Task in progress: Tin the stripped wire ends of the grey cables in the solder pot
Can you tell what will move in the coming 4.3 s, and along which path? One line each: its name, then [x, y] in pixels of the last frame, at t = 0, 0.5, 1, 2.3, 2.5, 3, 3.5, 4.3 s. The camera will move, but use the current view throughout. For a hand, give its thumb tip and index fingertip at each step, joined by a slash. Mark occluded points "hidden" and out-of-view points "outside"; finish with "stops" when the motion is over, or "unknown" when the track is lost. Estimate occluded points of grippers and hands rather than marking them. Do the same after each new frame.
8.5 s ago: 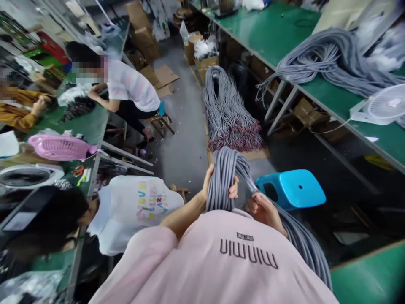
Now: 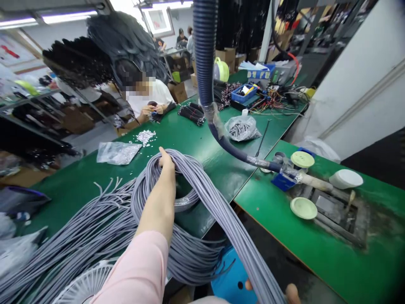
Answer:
bundle of grey cables: hidden [210, 180] [234, 184] [231, 174] [218, 170] [199, 163] [200, 167] [226, 185]

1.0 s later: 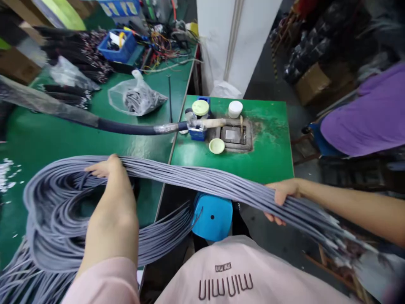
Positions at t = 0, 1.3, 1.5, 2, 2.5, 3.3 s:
bundle of grey cables: [136, 167] [136, 158] [126, 161] [92, 169] [93, 173] [144, 170]
left hand: [118, 157]/[88, 169] [117, 151]/[90, 156] [112, 152]/[88, 166] [102, 212]/[69, 215] [127, 211]/[97, 212] [167, 204]/[146, 201]
right hand: [275, 205]/[268, 215] [248, 175]/[248, 162] [248, 173]/[249, 158] [247, 174]/[245, 159] [248, 174]/[249, 159] [249, 176]/[250, 159]

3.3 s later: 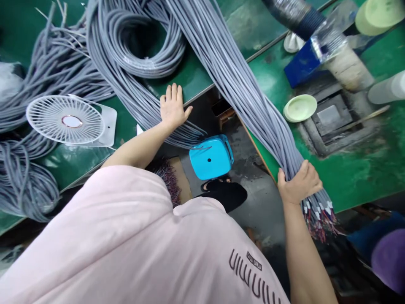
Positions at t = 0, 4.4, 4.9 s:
bundle of grey cables: [206, 38] outside outside

